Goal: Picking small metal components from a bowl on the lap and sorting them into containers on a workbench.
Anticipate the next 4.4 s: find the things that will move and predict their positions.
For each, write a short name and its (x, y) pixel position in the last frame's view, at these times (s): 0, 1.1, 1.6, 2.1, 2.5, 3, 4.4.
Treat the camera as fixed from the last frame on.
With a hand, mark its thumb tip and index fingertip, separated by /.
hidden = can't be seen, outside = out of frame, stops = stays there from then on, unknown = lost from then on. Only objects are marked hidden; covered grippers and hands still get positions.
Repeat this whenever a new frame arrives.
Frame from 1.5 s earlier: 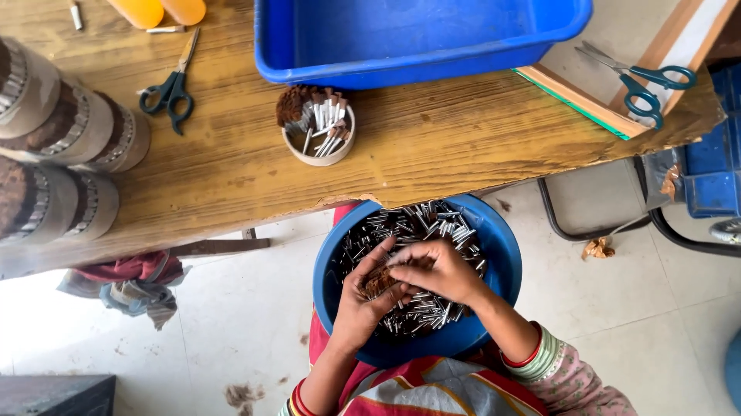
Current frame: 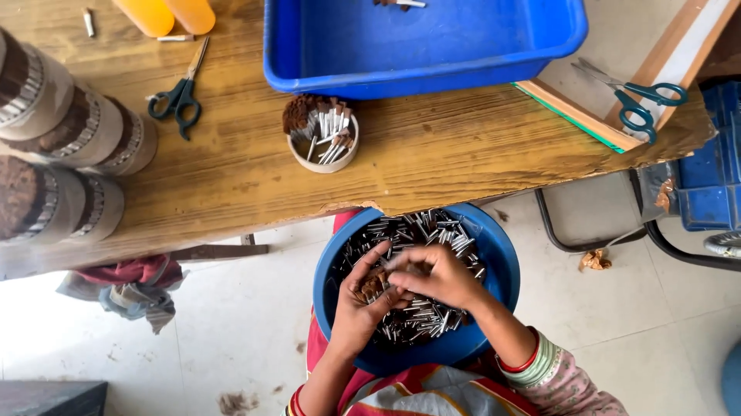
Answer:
left hand: (401, 289)/(387, 244) (365, 264)/(368, 252) (409, 292)/(384, 241) (408, 290)/(383, 240) (410, 292)/(387, 243) (396, 283)/(394, 252) (405, 301)/(405, 253)
right hand: (403, 265)/(400, 265) (348, 98)/(364, 18) (419, 312)/(396, 305) (412, 274)/(404, 258) (428, 250)/(421, 254) (426, 269)/(428, 256) (474, 305)/(445, 275)

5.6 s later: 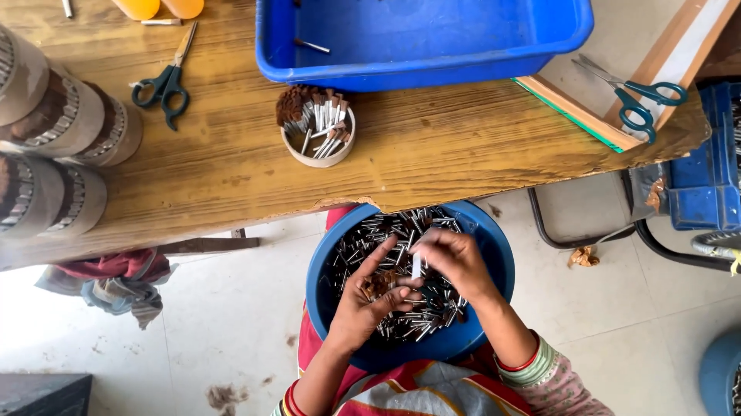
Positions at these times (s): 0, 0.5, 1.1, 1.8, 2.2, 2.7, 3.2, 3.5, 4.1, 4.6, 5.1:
left hand: (405, 292)/(393, 240) (405, 290)/(395, 244) (392, 279)/(382, 236) (395, 284)/(378, 234) (389, 279)/(388, 243) (388, 284)/(377, 234) (394, 283)/(382, 231) (396, 285)/(382, 232) (384, 274)/(374, 242) (382, 277)/(376, 246) (400, 280)/(384, 233)
right hand: (414, 264)/(412, 267) (403, 276)/(398, 275) (406, 255)/(403, 251) (419, 242)/(414, 243) (426, 241)/(423, 237) (404, 255)/(400, 254) (401, 264)/(393, 260) (400, 260)/(396, 263) (398, 215)/(399, 208) (371, 305)/(341, 276) (416, 250)/(406, 251)

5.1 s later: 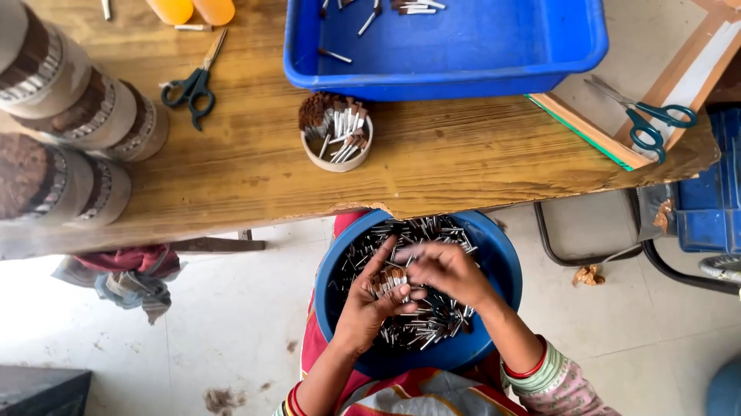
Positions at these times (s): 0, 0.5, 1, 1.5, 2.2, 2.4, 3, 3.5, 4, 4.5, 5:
bundle of brown brush tips with metal ferrules: (389, 284) (388, 287) (366, 285) (340, 277) (383, 284) (387, 285) (385, 281) (384, 284) (381, 285) (330, 121) (366, 144)
loose bunch of brush tips with metal ferrules: (333, 127) (333, 127) (333, 127) (333, 127) (333, 127) (333, 127) (333, 127) (333, 127) (333, 127) (333, 127) (363, 158)
cardboard tape ring: (337, 141) (337, 141) (337, 141) (337, 141) (337, 141) (337, 141) (337, 141) (337, 141) (337, 141) (337, 141) (371, 172)
left hand: (406, 285)/(390, 238) (407, 288)/(392, 240) (367, 280)/(363, 259) (347, 276)/(336, 248) (399, 286)/(384, 240) (401, 287)/(384, 236) (397, 283)/(390, 245) (398, 286)/(381, 237) (392, 291)/(371, 231) (305, 101)/(307, 87) (331, 153)/(323, 123)
right hand: (422, 256)/(412, 257) (425, 246)/(418, 255) (405, 281)/(409, 273) (402, 262)/(413, 255) (410, 266)/(400, 260) (418, 256)/(407, 258) (414, 258)/(403, 260) (406, 263)/(403, 265) (378, 262)/(378, 262) (343, 126)/(352, 103) (351, 149)/(363, 128)

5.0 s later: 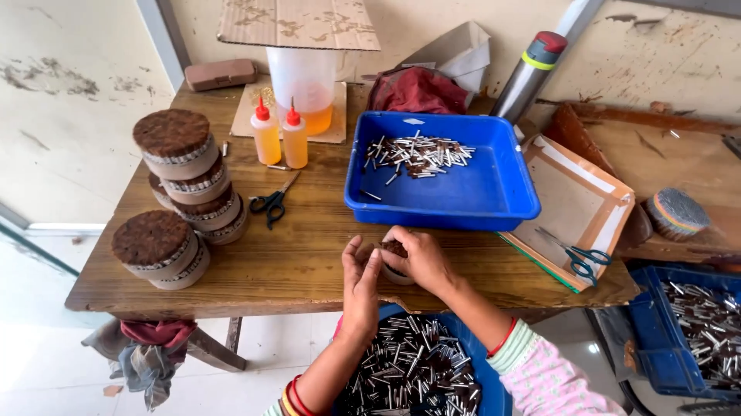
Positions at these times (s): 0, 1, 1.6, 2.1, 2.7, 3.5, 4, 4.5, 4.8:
bundle of brown brush tips with metal ferrules: (391, 250) hidden (415, 377) (406, 390) (394, 379) (391, 377) (403, 383) (404, 381) (398, 379)
cardboard tape ring: (397, 266) (470, 245) (470, 252) stops
left hand: (368, 252)/(361, 234) (412, 254)/(407, 242) (429, 383)/(430, 361) (416, 388)/(414, 365) (414, 392)/(390, 333) (424, 393)/(387, 328) (417, 392)/(402, 351) (426, 388)/(404, 337) (418, 388)/(403, 341)
right hand: (380, 252)/(389, 239) (460, 270)/(463, 260) (411, 411)/(410, 333) outside/(392, 347) (415, 383)/(407, 364) (446, 406)/(413, 410) outside/(393, 352) (425, 380)/(425, 379) (424, 359)/(428, 361)

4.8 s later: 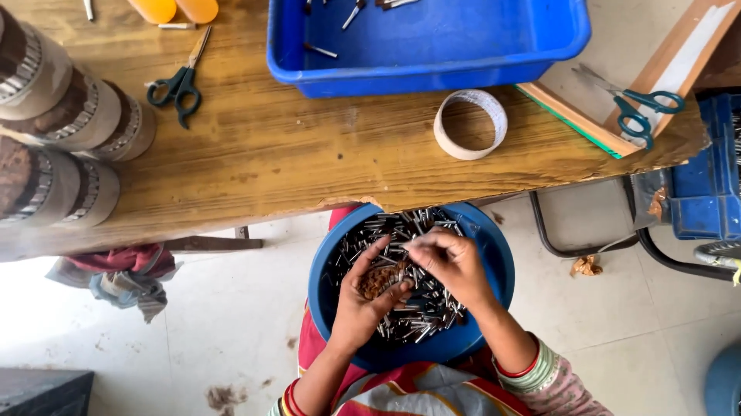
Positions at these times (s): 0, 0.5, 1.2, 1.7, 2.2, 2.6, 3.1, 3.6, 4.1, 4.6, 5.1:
bundle of brown brush tips with metal ferrules: (381, 282) (372, 282) (369, 284) (373, 286) (372, 286) (372, 285) (369, 285) (369, 283) (360, 281) (375, 282) (374, 284)
left hand: (403, 290)/(386, 240) (397, 286)/(380, 241) (391, 288)/(379, 247) (392, 290)/(377, 247) (397, 292)/(383, 244) (397, 292)/(382, 244) (392, 286)/(381, 246) (370, 265)/(371, 248) (371, 279)/(358, 243) (395, 288)/(381, 244) (395, 289)/(381, 244)
right hand: (410, 259)/(415, 261) (399, 272)/(397, 269) (416, 258)/(415, 263) (405, 261)/(401, 254) (405, 265)/(395, 261) (414, 252)/(409, 257) (397, 266)/(392, 270) (380, 315)/(372, 300) (385, 242)/(380, 235) (416, 251)/(414, 260) (412, 252)/(409, 258)

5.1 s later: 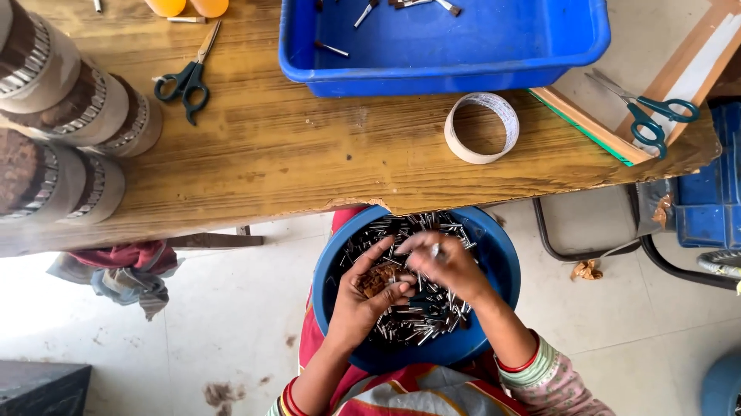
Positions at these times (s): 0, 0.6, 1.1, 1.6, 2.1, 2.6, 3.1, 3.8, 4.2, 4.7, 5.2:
bundle of brown brush tips with metal ferrules: (380, 281) (374, 280) (373, 278) (374, 280) (367, 279) (372, 284) (381, 290) (394, 297) (400, 283) (389, 273) (391, 275)
left hand: (401, 287)/(388, 241) (398, 280)/(387, 242) (398, 280)/(386, 239) (400, 284)/(385, 236) (394, 278)/(381, 238) (379, 263)/(381, 248) (394, 288)/(394, 256) (406, 297)/(378, 238) (406, 293)/(364, 231) (412, 280)/(383, 228) (407, 280)/(386, 229)
right hand: (419, 250)/(416, 257) (408, 253)/(406, 258) (399, 272)/(395, 268) (413, 251)/(411, 255) (399, 259)/(395, 258) (394, 134)/(406, 102) (385, 326)/(352, 290) (411, 292)/(385, 277) (389, 294)/(386, 275) (432, 240)/(426, 246) (434, 241)/(430, 248)

